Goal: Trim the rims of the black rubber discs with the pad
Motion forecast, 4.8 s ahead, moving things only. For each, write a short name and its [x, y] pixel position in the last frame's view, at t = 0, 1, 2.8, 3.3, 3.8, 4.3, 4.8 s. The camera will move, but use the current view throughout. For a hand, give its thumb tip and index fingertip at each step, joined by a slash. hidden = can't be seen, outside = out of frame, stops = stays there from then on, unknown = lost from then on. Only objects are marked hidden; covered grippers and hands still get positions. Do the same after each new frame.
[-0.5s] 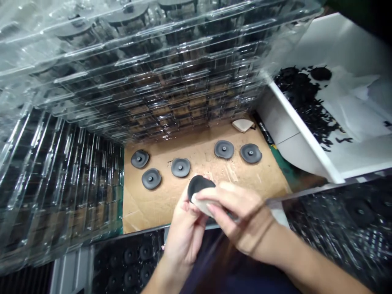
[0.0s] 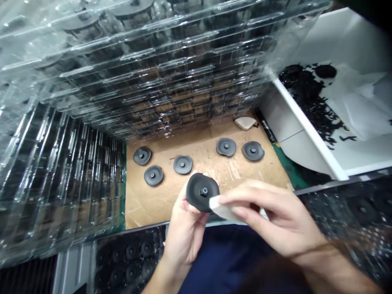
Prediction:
black rubber disc: [203, 192] [202, 190] [221, 226] [217, 218] [208, 218] [202, 198] [201, 200]
white wedge-shaped pad: [225, 208] [238, 200] [228, 180] [228, 180] [227, 180] [226, 179] [217, 185]
left hand: [202, 193]/[201, 177] [200, 191]/[198, 177] [229, 227]/[228, 205] [223, 219]/[214, 194] [212, 206]/[206, 185] [202, 201]/[201, 180] [208, 207]/[204, 190]
right hand: [228, 210]/[212, 209] [238, 195]/[230, 191] [231, 189]/[219, 185] [220, 207]/[198, 212] [209, 195]/[191, 201] [224, 182]/[215, 178] [203, 215]/[184, 211]

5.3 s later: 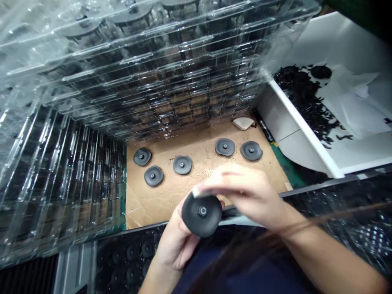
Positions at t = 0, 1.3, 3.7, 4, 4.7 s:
black rubber disc: [202, 212] hidden hidden outside hidden
white wedge-shaped pad: [202, 191] [189, 202] hidden [212, 179] [212, 179]
right hand: [218, 187]/[200, 191] [207, 202]/[187, 212] unknown

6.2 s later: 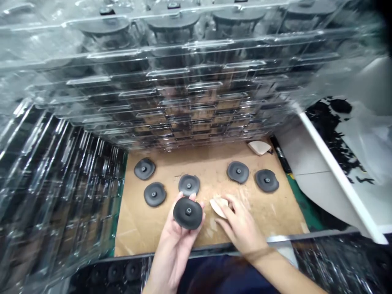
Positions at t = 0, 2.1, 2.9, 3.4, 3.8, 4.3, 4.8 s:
white wedge-shaped pad: [219, 207] [210, 212] [226, 227] [212, 244] [241, 249] [230, 215] [230, 237]
black rubber disc: [188, 213] [215, 256] [209, 233] [219, 255] [221, 255] [202, 234] [205, 234]
left hand: [176, 221]/[183, 198] [202, 281]/[208, 224] [200, 240]/[198, 204] [226, 260]/[215, 219] [224, 268]/[214, 218] [192, 242]/[191, 206] [201, 249]/[195, 210]
right hand: [221, 213]/[213, 200] [221, 229]/[203, 223] [231, 227]/[223, 219] [225, 261]/[204, 251] [260, 265]/[236, 255] [234, 221]/[227, 207] [237, 257]/[224, 240]

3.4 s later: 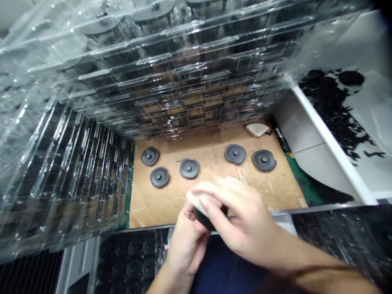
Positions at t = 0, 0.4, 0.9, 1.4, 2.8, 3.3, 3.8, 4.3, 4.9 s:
white wedge-shaped pad: [198, 202] [224, 207] [226, 193] [218, 202] [217, 193] [221, 224] [213, 195] [213, 201] [232, 214]
black rubber disc: [208, 215] [210, 216] [193, 199] [196, 198] [204, 219] [194, 218] [196, 217] [189, 211] [191, 196]
left hand: [209, 213]/[205, 189] [206, 216]/[205, 188] [183, 202]/[187, 181] [190, 205]/[188, 182] [190, 220]/[204, 193] [189, 219]/[195, 190] [188, 218]/[192, 190] [183, 220]/[182, 190] [186, 199]/[186, 184]
right hand: [205, 208]/[189, 203] [236, 215]/[216, 207] [229, 196]/[224, 186] [221, 213]/[210, 201] [225, 214]/[208, 210] [224, 218]/[207, 214] [221, 217]/[205, 212] [216, 218]/[200, 213] [232, 195]/[225, 201]

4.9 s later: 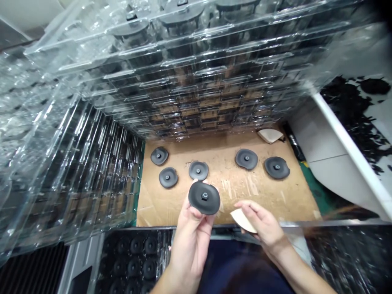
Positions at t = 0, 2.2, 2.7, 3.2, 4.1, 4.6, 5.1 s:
white wedge-shaped pad: [244, 220] [243, 191] hidden hidden [206, 190] [226, 196] [235, 189]
black rubber disc: [204, 198] [230, 221] [229, 229] [224, 221] [215, 210] [224, 215] [220, 210]
left hand: [200, 200]/[199, 184] [233, 222]/[240, 201] [227, 221]/[222, 196] unknown
right hand: [245, 200]/[236, 205] [246, 200]/[233, 196] [229, 220]/[206, 232] [219, 211]/[202, 218] [214, 201]/[197, 197] [239, 212]/[221, 210] [241, 194]/[225, 191]

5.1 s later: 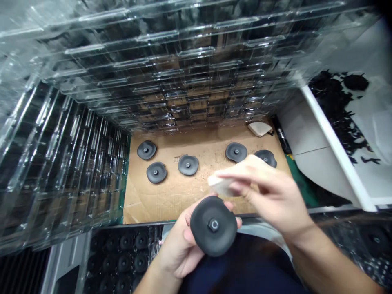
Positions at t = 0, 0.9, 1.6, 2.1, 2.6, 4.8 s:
white wedge-shaped pad: [222, 185] hidden [206, 243] [223, 207] [220, 194] [210, 204]
black rubber disc: [206, 206] [202, 199] [210, 224] [214, 229] [219, 234] [194, 216]
right hand: [228, 190]/[211, 187] [222, 195]/[214, 189] [223, 243]/[198, 236] [240, 238]/[211, 224] [236, 202]/[213, 198] [222, 206]/[203, 199]

